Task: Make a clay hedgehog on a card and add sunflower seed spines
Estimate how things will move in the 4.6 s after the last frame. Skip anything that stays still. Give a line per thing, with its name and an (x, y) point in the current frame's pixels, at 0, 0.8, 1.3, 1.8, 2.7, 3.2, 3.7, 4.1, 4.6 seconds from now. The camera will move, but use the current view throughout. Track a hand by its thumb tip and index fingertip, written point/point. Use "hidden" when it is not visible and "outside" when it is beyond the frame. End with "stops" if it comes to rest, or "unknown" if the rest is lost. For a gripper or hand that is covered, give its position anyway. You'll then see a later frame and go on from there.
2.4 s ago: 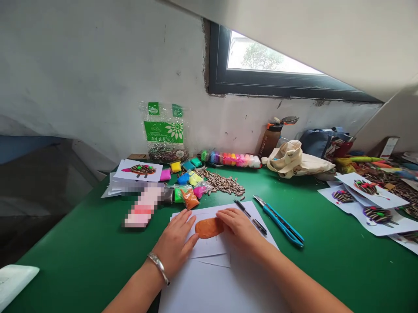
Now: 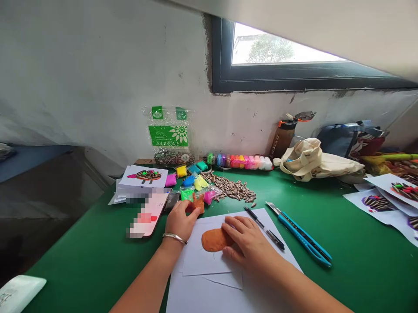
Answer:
small bag of orange clay: (197, 204) (208, 217) (211, 218) (210, 218) (211, 222) (211, 219) (209, 215) (210, 219) (213, 219)
left hand: (199, 207)/(194, 211) (215, 218)/(216, 215) (218, 223)/(220, 222) (214, 221)/(217, 220) (214, 222)/(218, 221) (215, 220)/(218, 220) (212, 218)/(216, 217) (213, 219)/(216, 218) (216, 222)/(219, 223)
right hand: (228, 247)/(221, 229) (216, 216)/(212, 208) (224, 213)/(217, 210) (224, 216)/(216, 211) (222, 219)/(222, 221) (226, 214)/(219, 215) (227, 215)/(217, 208) (225, 216)/(219, 217) (226, 214)/(222, 220)

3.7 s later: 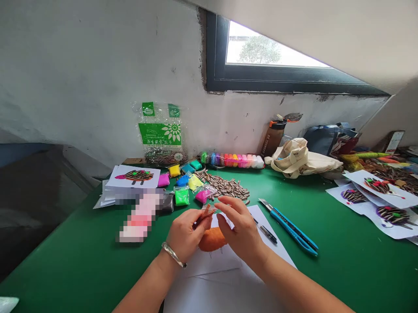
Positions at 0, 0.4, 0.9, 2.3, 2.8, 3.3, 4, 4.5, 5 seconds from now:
small bag of orange clay: (206, 215) (207, 219) (210, 219) (206, 217) (209, 218) (208, 224) stops
left hand: (209, 218)/(212, 217) (210, 219)/(212, 218) (213, 222)/(215, 222) (208, 217)/(209, 218) (211, 219)/(213, 220) (217, 219)/(215, 227) (213, 215)/(215, 232) (212, 213)/(221, 213) (209, 210)/(217, 212)
right hand: (223, 214)/(214, 208) (222, 215)/(216, 216) (223, 214)/(219, 220) (219, 217)/(213, 219) (221, 212)/(217, 217) (219, 217)/(216, 221) (224, 220)/(215, 223) (218, 215)/(215, 218) (219, 216)/(216, 223)

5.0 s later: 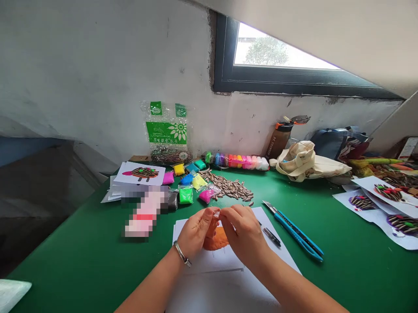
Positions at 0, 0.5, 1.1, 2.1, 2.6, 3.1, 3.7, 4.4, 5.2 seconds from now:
left hand: (214, 208)/(221, 211) (213, 209)/(221, 216) (213, 208)/(221, 213) (215, 207)/(222, 220) (213, 205)/(219, 221) (211, 206)/(218, 226) (214, 208)/(216, 229) (215, 210)/(218, 229) (220, 216)/(215, 233)
right hand: (224, 214)/(220, 221) (223, 216)/(216, 217) (221, 217)/(220, 224) (220, 218)/(216, 217) (225, 215)/(220, 218) (224, 220)/(214, 221) (223, 219)/(216, 222) (220, 218)/(216, 217) (215, 216)/(218, 224)

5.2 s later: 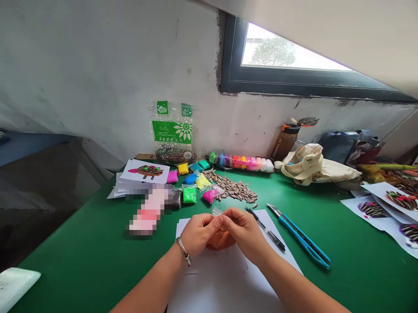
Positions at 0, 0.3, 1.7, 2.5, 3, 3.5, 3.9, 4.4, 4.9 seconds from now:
small bag of orange clay: (217, 227) (215, 227) (199, 208) stops
small bag of pale yellow clay: (202, 182) (202, 182) (198, 180) (209, 180) (209, 207) (214, 212) (218, 218) (219, 219) (224, 223)
left hand: (225, 216)/(219, 233) (222, 215)/(218, 232) (204, 209)/(205, 218) (197, 203)/(197, 197) (209, 209)/(206, 195) (212, 206)/(209, 199) (223, 230)/(220, 202) (225, 231)/(221, 207) (228, 233)/(220, 199)
right hand: (219, 216)/(222, 225) (219, 215)/(222, 225) (199, 190)/(202, 182) (220, 180)/(217, 182) (220, 196)/(220, 206) (226, 211)/(228, 221) (224, 214)/(228, 224) (228, 214)/(230, 224) (231, 214)/(234, 226)

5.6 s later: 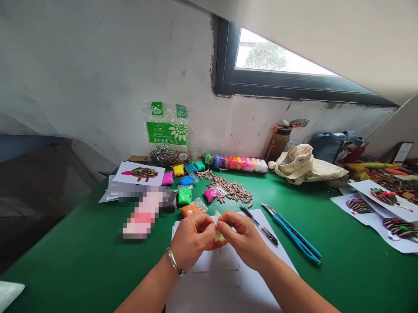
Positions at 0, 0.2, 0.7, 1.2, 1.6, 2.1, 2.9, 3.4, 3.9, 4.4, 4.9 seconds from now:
small bag of pale yellow clay: (218, 228) (216, 223) (215, 218) (216, 226) (217, 227) (216, 228) (210, 224) (211, 230) (211, 238) (209, 242) (210, 235)
left hand: (218, 225)/(216, 234) (213, 222)/(212, 233) (213, 225)/(215, 236) (227, 238)/(222, 218) (219, 230)/(221, 234) (223, 232)/(226, 234) (215, 226)/(214, 236) (225, 239)/(217, 244) (225, 233)/(224, 237) (223, 224)/(219, 240) (218, 217)/(217, 232)
right hand: (217, 224)/(221, 235) (222, 222)/(226, 232) (224, 225)/(229, 235) (225, 224)/(226, 234) (226, 224)/(226, 234) (226, 223)/(226, 233) (223, 224)/(219, 219) (222, 232)/(214, 225) (224, 236)/(224, 240) (222, 234)/(226, 245) (218, 233)/(214, 232)

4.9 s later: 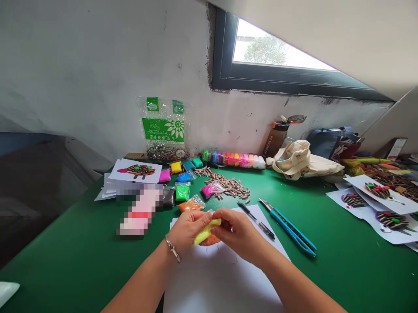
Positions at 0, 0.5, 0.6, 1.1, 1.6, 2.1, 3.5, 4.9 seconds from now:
left hand: (214, 213)/(214, 227) (212, 210)/(212, 225) (211, 209)/(212, 225) (219, 215)/(218, 233) (216, 218)/(214, 227) (216, 223)/(215, 232) (220, 223)/(214, 232) (216, 221)/(214, 229)
right hand: (214, 228)/(211, 228) (214, 225)/(210, 217) (216, 219)/(212, 213) (219, 224)/(218, 233) (217, 226)/(212, 217) (217, 226)/(215, 234) (220, 227)/(219, 230) (215, 218)/(220, 225)

